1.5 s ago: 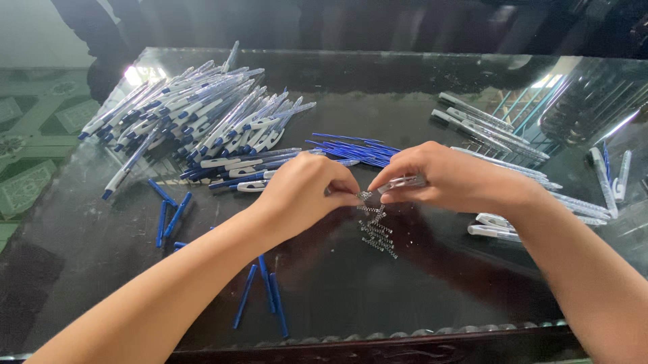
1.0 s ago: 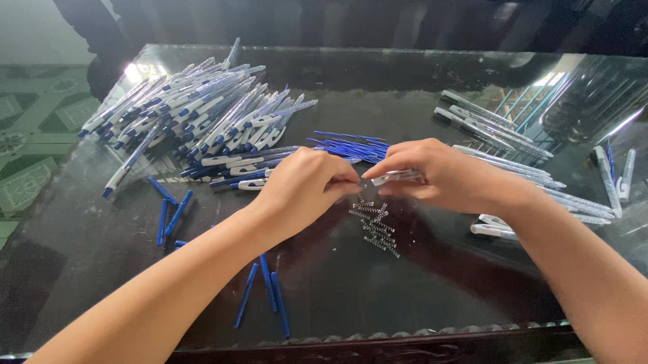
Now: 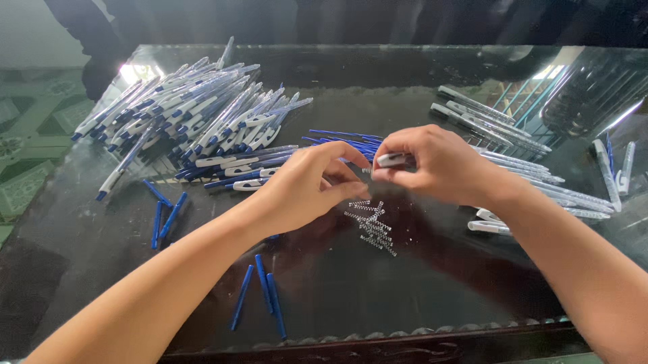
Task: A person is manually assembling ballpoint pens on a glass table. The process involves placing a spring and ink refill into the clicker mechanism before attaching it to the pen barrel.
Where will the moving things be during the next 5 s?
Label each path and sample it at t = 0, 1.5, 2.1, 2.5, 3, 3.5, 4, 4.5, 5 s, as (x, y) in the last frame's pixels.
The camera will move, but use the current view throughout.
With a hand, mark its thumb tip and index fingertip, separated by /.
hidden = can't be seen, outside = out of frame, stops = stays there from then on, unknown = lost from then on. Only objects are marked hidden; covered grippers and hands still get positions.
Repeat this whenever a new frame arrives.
clear pen barrel with white clip: (407, 160) (424, 122) (416, 133) (418, 126) (417, 126) (405, 143) (426, 132) (425, 133) (411, 150)
thin blue ink refill: hidden hidden hidden hidden hidden hidden (355, 134) (353, 127) (339, 135)
blue plastic clicker tube: hidden hidden hidden hidden hidden (309, 118) (305, 138) (302, 134) (317, 146)
left hand: (359, 190)/(368, 167) (257, 165)/(253, 164) (238, 176)/(234, 170) (235, 170)/(220, 157) (220, 172)/(218, 168) (299, 129)/(288, 149) (306, 140)/(312, 141) (303, 137)/(305, 137) (321, 150)/(323, 148)
right hand: (381, 177)/(387, 175) (399, 122)/(388, 118) (401, 138)/(405, 139) (404, 128)/(406, 134) (402, 131)/(403, 134) (384, 151)/(379, 148) (399, 143)/(378, 125) (394, 144)/(370, 118) (380, 158)/(357, 138)

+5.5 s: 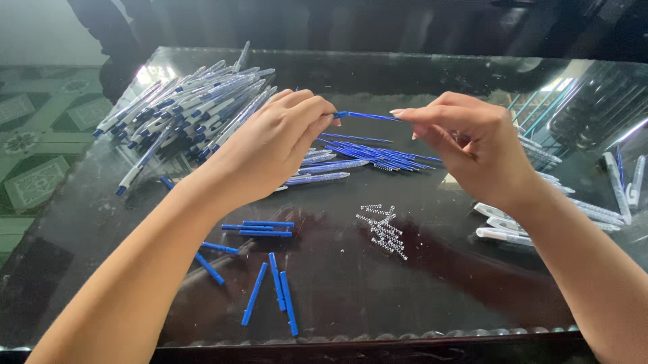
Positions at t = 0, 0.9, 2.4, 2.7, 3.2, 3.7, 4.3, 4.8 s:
clear pen barrel with white clip: (456, 136) (416, 159) hidden hidden hidden hidden hidden hidden
clear pen barrel with white clip: hidden hidden (480, 119) (490, 120) (435, 150) (425, 164) (412, 155) (417, 123)
blue plastic clicker tube: (334, 115) (357, 159) hidden hidden hidden hidden hidden hidden
small metal spring: hidden hidden hidden (362, 213) (366, 190) (367, 172) hidden hidden
left hand: (326, 122)/(328, 127) (352, 168)/(384, 145) (316, 155)/(322, 139) (357, 208)/(360, 205) (351, 190)/(349, 192) (357, 169)/(348, 172) (371, 148)/(361, 150) (198, 177)/(193, 157)
right hand: (417, 129)/(398, 119) (390, 161)/(380, 141) (477, 123)/(483, 119) (477, 124)/(485, 125) (417, 153)/(396, 151) (407, 177)/(380, 173) (387, 158)/(375, 156) (393, 131)/(395, 125)

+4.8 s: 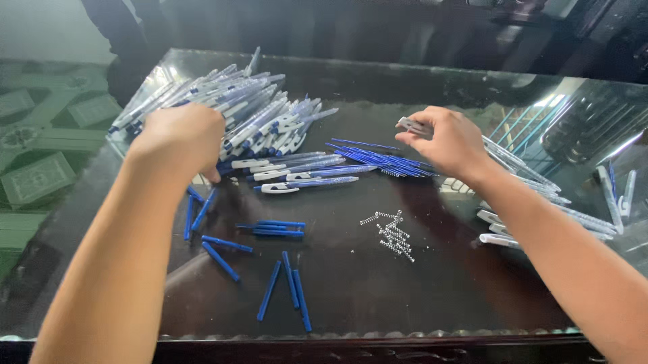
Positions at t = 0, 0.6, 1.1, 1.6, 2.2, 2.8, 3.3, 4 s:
clear pen barrel with white clip: (425, 130) (409, 133) (410, 137) (411, 134) (425, 159) (461, 138) (483, 121) (486, 120)
thin blue ink refill: hidden hidden hidden hidden (367, 176) (398, 149) (405, 134) (409, 125)
blue plastic clicker tube: hidden hidden hidden (227, 167) (322, 121) (366, 141) (361, 138) (361, 132)
left hand: (210, 174)/(207, 155) (230, 173)/(216, 164) (217, 176)/(202, 160) (205, 186)/(179, 161) (316, 138)/(284, 149) (364, 150)/(367, 147) (355, 143)/(369, 142) (358, 135)/(371, 138)
right hand: (403, 137)/(405, 132) (391, 146)/(395, 143) (393, 147)/(395, 146) (407, 142)/(399, 147) (404, 169)/(411, 179) (435, 148)/(421, 152) (451, 124)/(442, 133) (453, 120)/(446, 131)

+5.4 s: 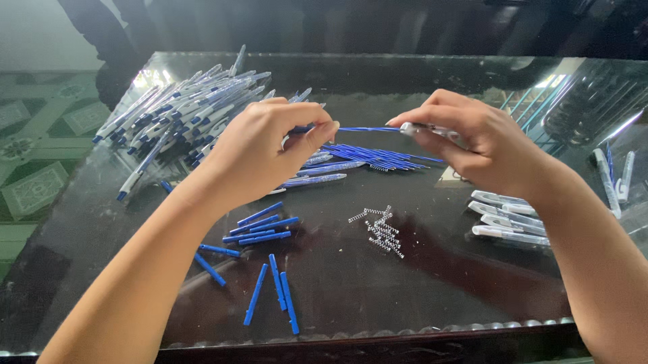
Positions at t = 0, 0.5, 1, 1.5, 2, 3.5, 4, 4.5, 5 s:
clear pen barrel with white clip: (441, 132) (440, 134) (389, 156) (417, 147) (415, 160) (366, 145) stops
clear pen barrel with white clip: (482, 131) (482, 131) (482, 131) (482, 131) (482, 131) (470, 124) (418, 161) (417, 159) (411, 151)
thin blue ink refill: (364, 129) (361, 130) (353, 154) hidden hidden hidden hidden hidden hidden
blue plastic clicker tube: (302, 128) (299, 129) (332, 154) (335, 142) (344, 152) hidden hidden hidden hidden
left hand: (329, 129)/(329, 140) (324, 129)/(322, 142) (345, 161)/(353, 148) (335, 156)/(345, 134) (341, 152)/(339, 154) (355, 227)/(350, 220) (359, 168)/(365, 168) (352, 163)/(362, 162) (366, 152)/(360, 148)
right hand: (418, 136)/(390, 127) (416, 143)/(392, 131) (389, 162)/(365, 129) (381, 150)/(375, 137) (379, 161)/(369, 149) (453, 126)/(457, 120) (392, 165)/(371, 163) (395, 166)/(374, 161) (376, 171)/(366, 156)

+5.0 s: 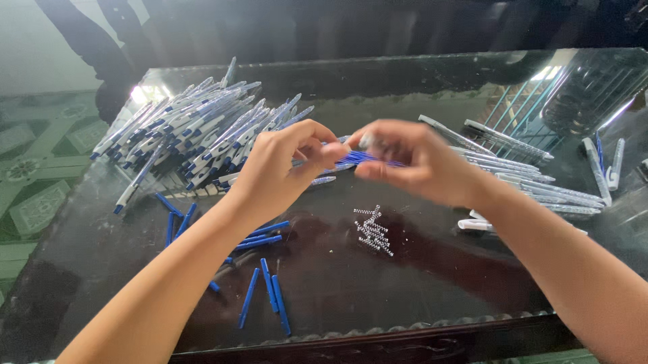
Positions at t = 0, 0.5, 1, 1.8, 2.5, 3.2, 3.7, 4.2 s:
clear pen barrel with white clip: (390, 150) (424, 134) (385, 150) (387, 163) hidden hidden hidden (409, 167)
thin blue ink refill: hidden (387, 141) (308, 101) (359, 157) (337, 151) (329, 159) (328, 156) (329, 133)
blue plastic clicker tube: hidden hidden hidden hidden (252, 221) (274, 128) (293, 138) (290, 118)
left hand: (344, 153)/(340, 150) (339, 168)/(335, 179) (330, 125)/(344, 129) (343, 163)/(341, 163) (266, 209)/(246, 213) (272, 111)/(288, 105) (290, 121)/(299, 117) (283, 106)/(284, 110)
right hand: (358, 171)/(348, 157) (415, 144)/(420, 146) (354, 149)/(345, 147) (358, 166)/(338, 152) (373, 156)/(356, 148) (382, 165)/(348, 164) (383, 164)/(348, 156) (382, 148)/(359, 138)

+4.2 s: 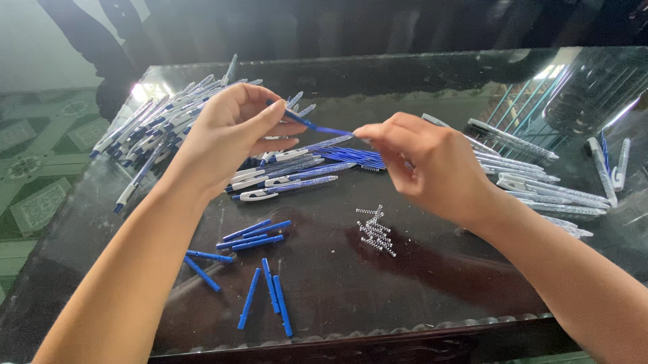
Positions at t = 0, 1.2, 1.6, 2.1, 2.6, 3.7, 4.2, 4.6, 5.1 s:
clear pen barrel with white clip: (409, 165) (375, 166) (376, 166) (320, 117) hidden hidden hidden hidden hidden
clear pen barrel with white clip: (512, 139) (512, 139) (512, 139) (512, 139) (480, 113) (404, 176) (404, 171) (432, 143) (442, 146)
blue plastic clicker tube: (290, 114) (329, 163) hidden hidden hidden hidden hidden hidden hidden
left hand: (283, 103)/(284, 106) (352, 175)/(347, 181) (350, 153)/(330, 192) (259, 127)/(290, 124) (261, 152)/(229, 135) (352, 185)/(349, 182) (350, 184)/(347, 181) (348, 152)/(345, 138) (339, 166)/(338, 169)
right hand: (382, 146)/(359, 135) (369, 167)/(361, 162) (367, 160)/(360, 153) (395, 128)/(391, 97) (489, 116)/(468, 110) (374, 182)/(376, 195) (374, 180)/(374, 187) (372, 151)/(372, 144) (394, 149)/(401, 149)

